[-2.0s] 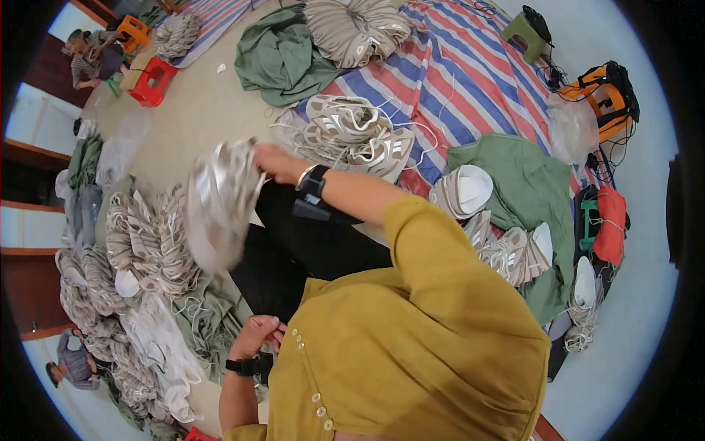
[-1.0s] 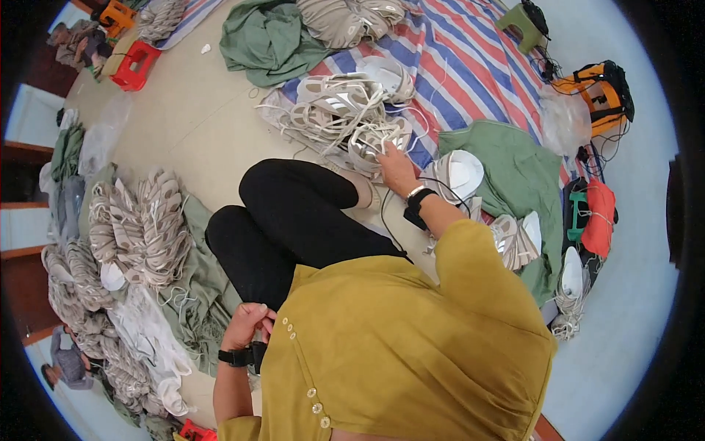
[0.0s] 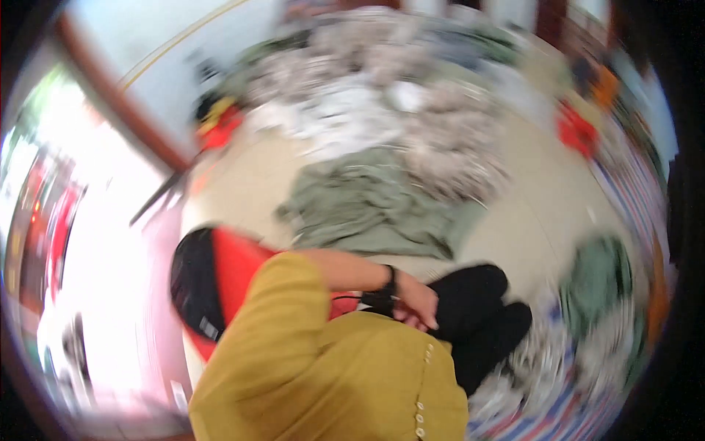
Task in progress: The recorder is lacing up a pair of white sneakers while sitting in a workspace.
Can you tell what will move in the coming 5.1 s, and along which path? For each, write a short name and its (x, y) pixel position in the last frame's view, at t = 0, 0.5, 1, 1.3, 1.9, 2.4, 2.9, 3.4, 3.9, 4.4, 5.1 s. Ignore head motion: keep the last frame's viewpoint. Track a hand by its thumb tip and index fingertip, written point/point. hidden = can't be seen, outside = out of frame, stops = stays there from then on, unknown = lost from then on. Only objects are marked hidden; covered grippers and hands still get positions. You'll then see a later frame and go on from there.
beige and white sneaker upper: hidden hidden hidden hidden (548, 352) (536, 289) (541, 282) (539, 278) (550, 275) (504, 248) (536, 256)
white shoelace: hidden hidden hidden hidden hidden hidden hidden hidden (537, 278) (501, 252) (534, 247)
left hand: (434, 328)/(415, 333) (425, 317)/(411, 325) (427, 315)/(411, 326) (419, 315)/(401, 326) (428, 320)/(412, 329) (434, 318)/(412, 333) (431, 316)/(405, 332) (420, 308)/(396, 323) (417, 295)/(395, 308) (435, 271)/(445, 250) (462, 259)/(475, 250)
right hand: (474, 338)/(476, 337) (469, 299)/(471, 297) (483, 323)/(484, 324) (502, 366)/(499, 368) (556, 374)/(544, 367) (518, 309)/(511, 310) (517, 309)/(508, 308) (511, 295)/(499, 302) (495, 267)/(495, 279) (436, 283)/(455, 283) (481, 289)/(498, 295)

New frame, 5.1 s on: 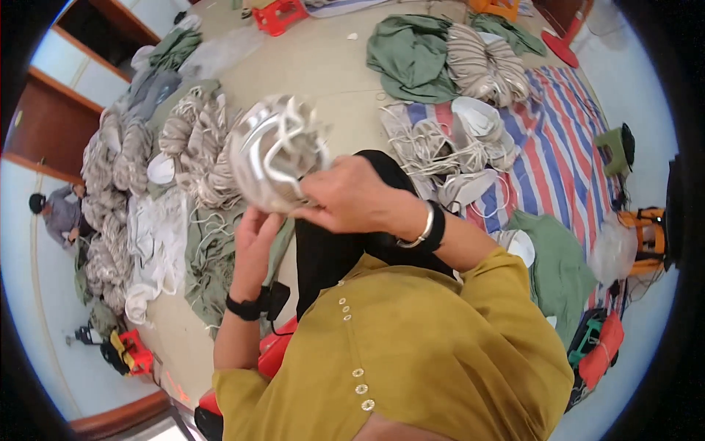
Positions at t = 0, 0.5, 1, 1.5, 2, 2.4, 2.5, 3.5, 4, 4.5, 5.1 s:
beige and white sneaker upper: (278, 154) (275, 126) (285, 185) (324, 226) (317, 220) (332, 226) (334, 220) (344, 210) (341, 216) (346, 218) (338, 211)
white shoelace: (295, 138) (312, 116) (315, 145) (348, 211) (320, 205) (339, 206) (343, 199) (356, 203) (347, 200) (356, 205) (347, 194)
left hand: (274, 220)/(276, 200) (313, 209)/(291, 181) (293, 210)/(271, 188) (299, 205)/(314, 196) (278, 194)/(268, 183) (312, 187)/(315, 176) (315, 184)/(319, 173) (347, 188)/(340, 181) (331, 177)/(330, 174) (349, 198)/(338, 178) (336, 197)/(324, 202)
right hand: (300, 219)/(317, 201) (287, 171)/(282, 157) (309, 242)/(293, 223) (334, 178)/(313, 160) (313, 173)/(313, 164) (342, 177)/(343, 173) (349, 178)/(350, 175) (360, 179)/(370, 182) (369, 192)/(353, 171) (374, 196)/(365, 192) (368, 176)/(362, 169)

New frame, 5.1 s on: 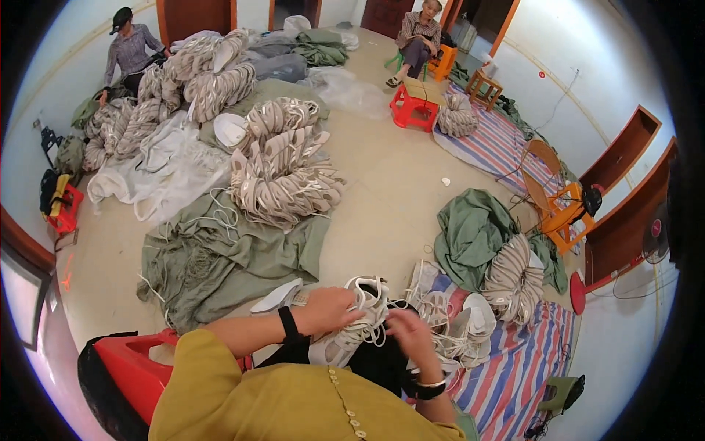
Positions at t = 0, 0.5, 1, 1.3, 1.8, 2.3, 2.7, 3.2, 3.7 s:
white shoelace: (369, 320) (353, 318) (357, 324) (351, 317) (363, 319) (362, 317) (360, 323) stops
left hand: (359, 314)/(345, 308) (352, 337)/(345, 332) (361, 313)/(345, 315) (334, 339)/(321, 350) (340, 306)/(343, 304) (345, 313)/(338, 309) (342, 305)/(335, 309) (342, 302)/(335, 310) (351, 312)/(341, 313)
right hand: (396, 323)/(396, 314) (349, 340)/(348, 325) (339, 359)/(344, 354) (346, 356)/(335, 340) (413, 300)/(431, 278) (390, 326)/(392, 323) (383, 326)/(379, 327) (373, 379)/(370, 382) (379, 327)/(382, 335)

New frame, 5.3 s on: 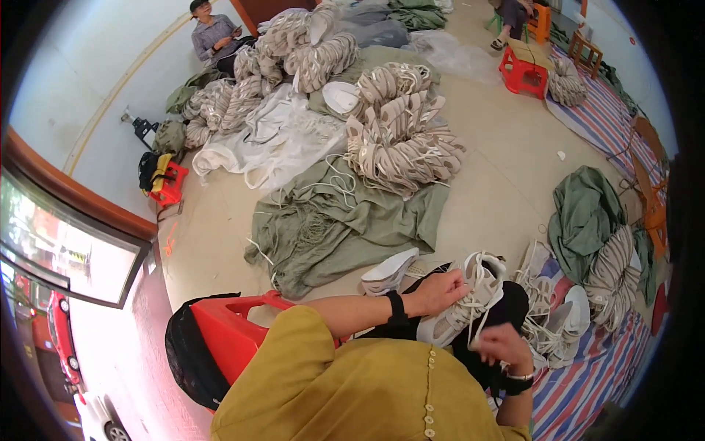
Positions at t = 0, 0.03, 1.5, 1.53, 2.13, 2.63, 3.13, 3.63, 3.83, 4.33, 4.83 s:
white shoelace: (476, 309) (476, 309) (473, 304) (472, 301) (465, 320) (469, 295) (465, 286) (458, 299) (461, 298) (447, 304) (480, 303)
left hand: (468, 287)/(457, 288) (468, 288)/(457, 289) (469, 286)/(456, 287) (468, 285)/(456, 286) (463, 287)/(451, 293) (458, 269)/(451, 282) (458, 269)/(451, 285) (458, 285)/(449, 288) (446, 320)/(436, 321) (458, 282)/(449, 299) (439, 237)/(446, 241)
right hand: (481, 337)/(480, 343) (478, 350)/(475, 354) (487, 312)/(489, 314) (486, 315)/(487, 316) (489, 359)/(489, 359) (486, 310)/(486, 300) (448, 312)/(452, 307) (447, 331)/(444, 332) (459, 309)/(450, 319) (415, 359)/(424, 355) (525, 286)/(518, 281)

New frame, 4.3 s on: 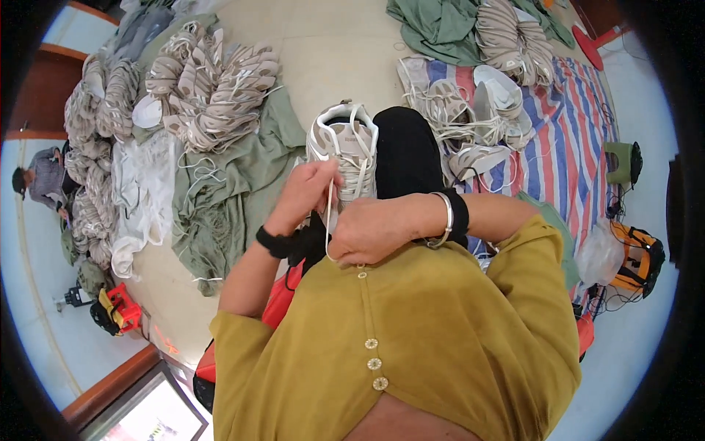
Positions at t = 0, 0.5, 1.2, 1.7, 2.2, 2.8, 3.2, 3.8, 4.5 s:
beige and white sneaker upper: (345, 163) (347, 174) (345, 170) (349, 172) (350, 171) (361, 164) (360, 163) (359, 168) (352, 171)
white shoelace: (334, 193) (352, 169) (353, 169) (355, 172) (360, 170) (370, 170) (369, 166) (363, 171) (363, 171)
left hand: (330, 163)/(339, 184) (254, 152)/(269, 147) (336, 171)/(340, 182) (338, 155)/(334, 165) (351, 157)/(329, 163) (361, 146)/(341, 152) (359, 146)/(341, 153) (352, 150)/(335, 159) (347, 151)/(328, 168)
right hand: (348, 268)/(355, 255) (383, 113)/(374, 114) (367, 156)/(372, 159) (373, 160)/(373, 155) (372, 136)/(371, 126) (385, 159)/(387, 154) (395, 168)/(396, 160) (386, 187)/(394, 184) (384, 165)/(391, 172)

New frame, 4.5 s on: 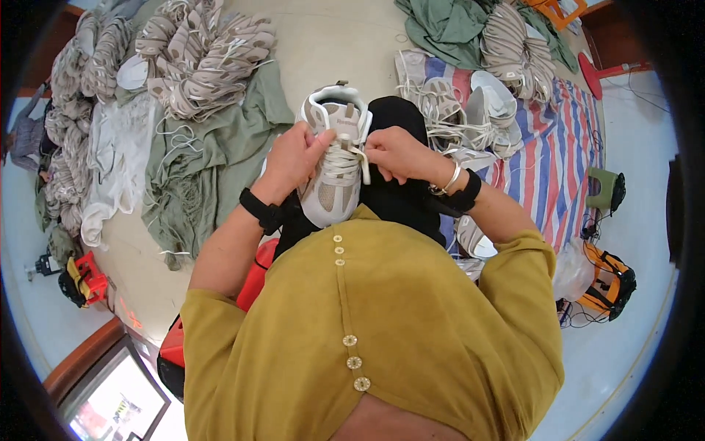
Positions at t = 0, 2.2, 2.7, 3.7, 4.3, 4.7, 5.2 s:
white shoelace: (346, 158) (340, 156) (357, 158) (329, 154) (327, 146) (336, 147) (331, 174)
left hand: (332, 135)/(309, 150) (327, 135)/(305, 149) (326, 146)/(308, 150) (321, 166)/(312, 173) (333, 171)/(320, 170) (337, 168)/(322, 167) (338, 165)/(326, 162)
right hand: (368, 154)/(375, 162) (366, 145)/(367, 148) (463, 189)/(469, 188) (337, 150)/(338, 143) (339, 153)/(347, 163) (354, 167)/(362, 157) (358, 203)/(349, 203)

